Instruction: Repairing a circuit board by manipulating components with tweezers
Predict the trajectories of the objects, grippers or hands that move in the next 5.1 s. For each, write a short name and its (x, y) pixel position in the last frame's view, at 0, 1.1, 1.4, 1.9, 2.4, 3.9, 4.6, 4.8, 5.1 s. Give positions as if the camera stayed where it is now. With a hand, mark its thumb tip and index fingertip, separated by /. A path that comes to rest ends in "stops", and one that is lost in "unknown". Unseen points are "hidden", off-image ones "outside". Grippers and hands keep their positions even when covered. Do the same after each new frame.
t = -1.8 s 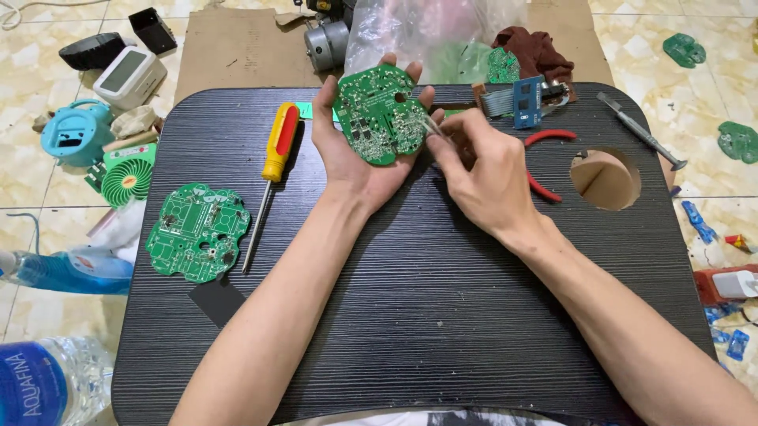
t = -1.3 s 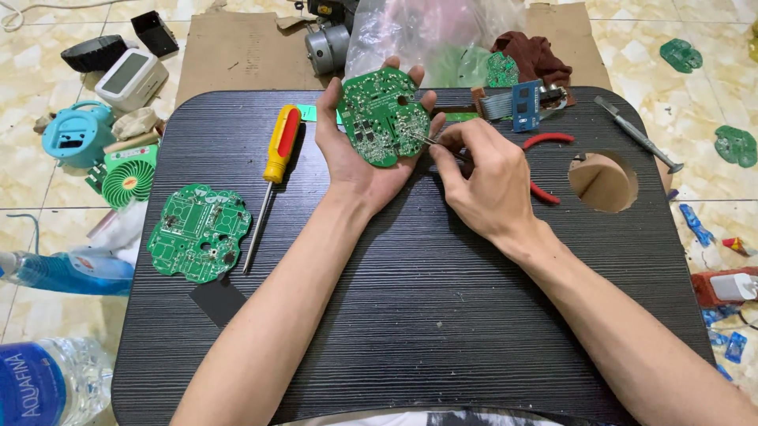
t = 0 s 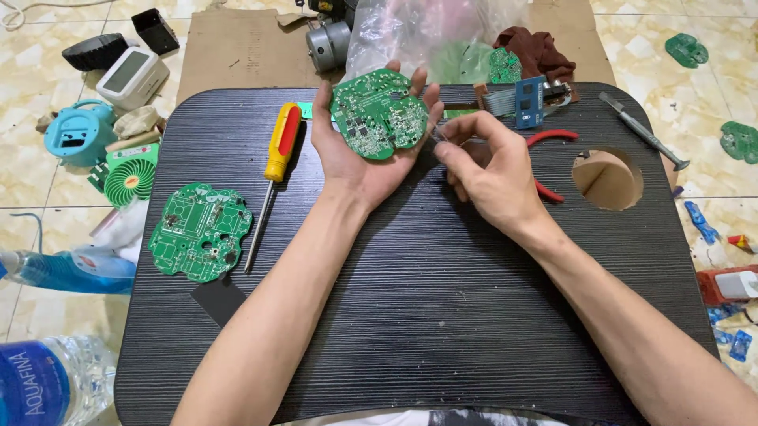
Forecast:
metal tweezers: (445, 140) (429, 164) (435, 171) (431, 173) (431, 176) (413, 155) (421, 171) (420, 174) (416, 174)
left hand: (329, 83)/(396, 64) (339, 82)/(395, 60) (339, 81)/(395, 57) (345, 79)/(399, 52) (351, 77)/(407, 65) (337, 83)/(389, 59) (346, 83)/(395, 59) (334, 87)/(379, 59) (330, 90)/(374, 59)
right hand: (438, 146)/(444, 138) (421, 168)/(426, 164) (420, 155)/(437, 169) (416, 157)/(424, 163) (408, 155)/(429, 171) (401, 149)/(422, 167) (400, 148)/(420, 165) (399, 151)/(410, 161) (397, 145)/(408, 161)

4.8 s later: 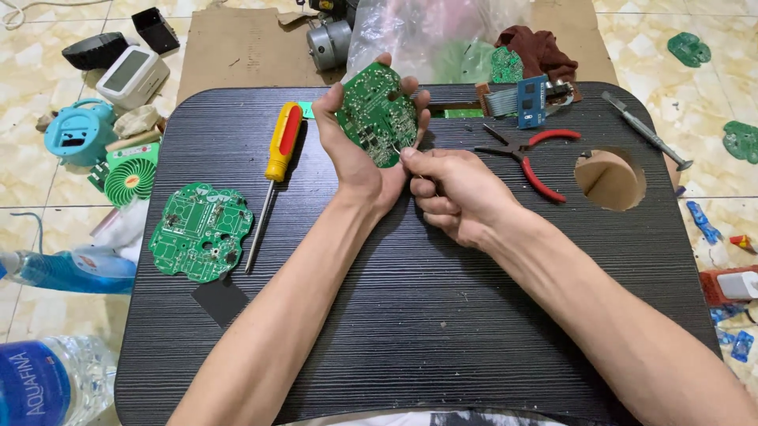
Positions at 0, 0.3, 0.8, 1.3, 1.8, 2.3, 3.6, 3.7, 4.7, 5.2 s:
green circuit board with soldered components: (377, 115) (373, 114) (380, 115) (381, 116) (379, 115) (387, 117) (395, 121) (396, 120) (383, 120) (377, 116)
metal tweezers: (424, 176) (421, 176) (416, 152) (415, 152) (414, 153) (422, 150) (425, 152) (424, 151) (428, 172) (417, 149)
left hand: (339, 89)/(384, 61) (334, 92)/(378, 61) (341, 84)/(397, 61) (343, 79)/(402, 66) (341, 85)/(391, 58) (353, 77)/(399, 61) (373, 77)/(420, 66) (375, 83)/(418, 66) (351, 91)/(387, 64) (338, 81)/(381, 63)
right hand: (404, 153)/(415, 163) (401, 147)/(412, 163) (400, 146)/(427, 161) (402, 151)/(425, 162) (403, 152)/(422, 166) (410, 156)/(431, 167) (416, 160)/(438, 166) (412, 159)/(431, 166) (408, 149)/(425, 165) (411, 154)/(420, 162)

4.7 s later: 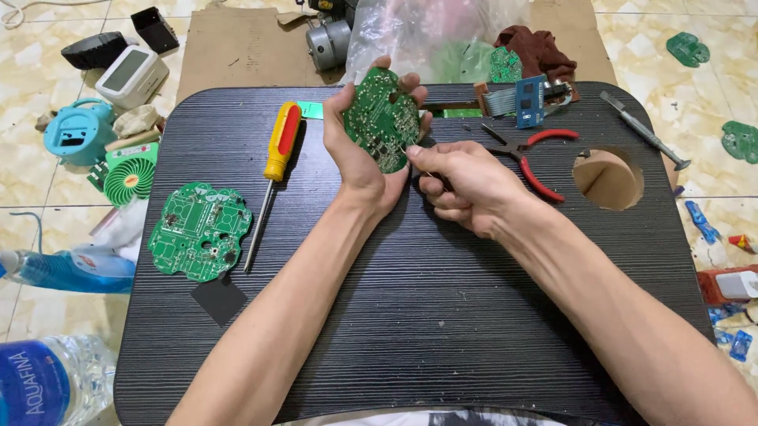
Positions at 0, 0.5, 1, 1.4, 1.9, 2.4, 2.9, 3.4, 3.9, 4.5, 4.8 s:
metal tweezers: (428, 172) (417, 148) (410, 150) (412, 154) (412, 148) (412, 147) (409, 152) stops
left hand: (351, 90)/(387, 63) (337, 80)/(381, 62) (345, 78)/(391, 64) stops

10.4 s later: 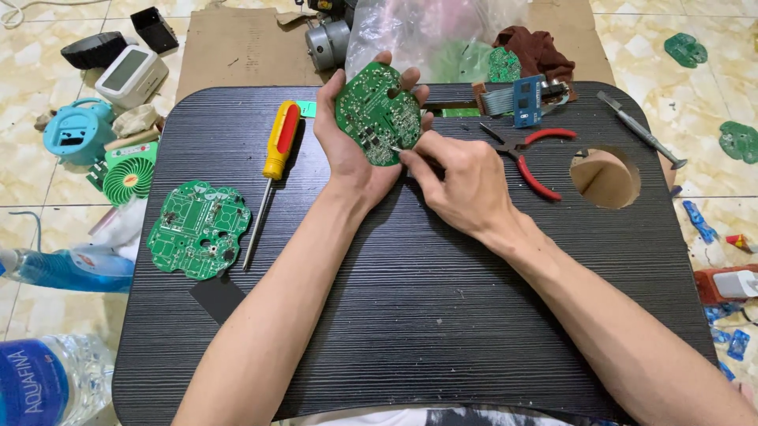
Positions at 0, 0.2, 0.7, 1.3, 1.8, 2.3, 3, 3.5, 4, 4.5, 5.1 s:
metal tweezers: (403, 150) (407, 145) (412, 145) (418, 146) (416, 149) (413, 146) (420, 152) (436, 176) (430, 167) (442, 159) (424, 149)
left hand: (342, 73)/(386, 60) (341, 74)/(387, 59) (340, 74)/(384, 59) (337, 73)/(387, 57) (355, 70)/(406, 66) (350, 70)/(400, 65) (328, 78)/(385, 57) (325, 79)/(383, 55) (324, 78)/(380, 55) (338, 75)/(393, 57) (355, 70)/(412, 66)
right hand: (406, 153)/(421, 163) (409, 149)/(425, 159) (411, 146)/(427, 157) (409, 153)/(424, 162) (407, 156)/(427, 164) (401, 153)/(424, 164) (406, 146)/(426, 163) (412, 163)/(427, 166) (410, 156)/(424, 165) (427, 155)/(443, 153) (421, 159)/(432, 166)

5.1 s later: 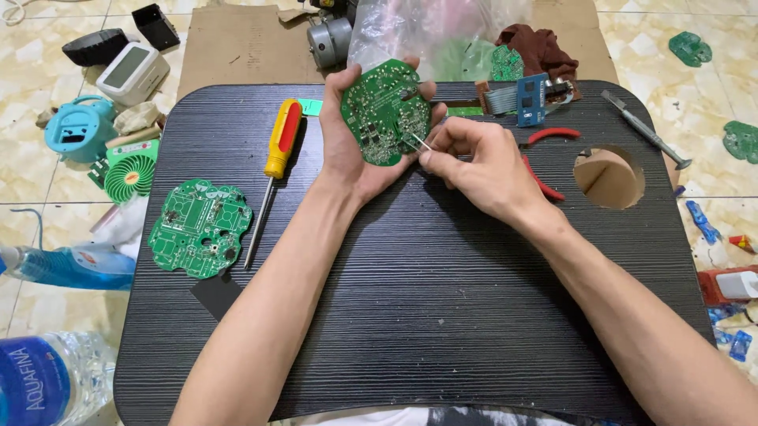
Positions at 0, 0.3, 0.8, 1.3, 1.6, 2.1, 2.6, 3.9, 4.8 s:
metal tweezers: (426, 147) (423, 147) (433, 162) (433, 161) (424, 146) (420, 146) (417, 150) (410, 148) (410, 148)
left hand: (357, 66)/(415, 62) (349, 72)/(407, 58) (342, 80)/(394, 54) (340, 80)/(392, 53) (345, 72)/(403, 57) (329, 76)/(385, 59) (333, 80)/(384, 62) (332, 86)/(379, 60) (335, 85)/(378, 60)
right hand: (423, 156)/(435, 163) (415, 149)/(430, 159) (411, 145)/(437, 162) (413, 143)/(432, 155) (410, 148)/(441, 159) (415, 152)/(439, 165) (412, 154)/(435, 168) (408, 153)/(425, 166) (403, 150)/(432, 165)

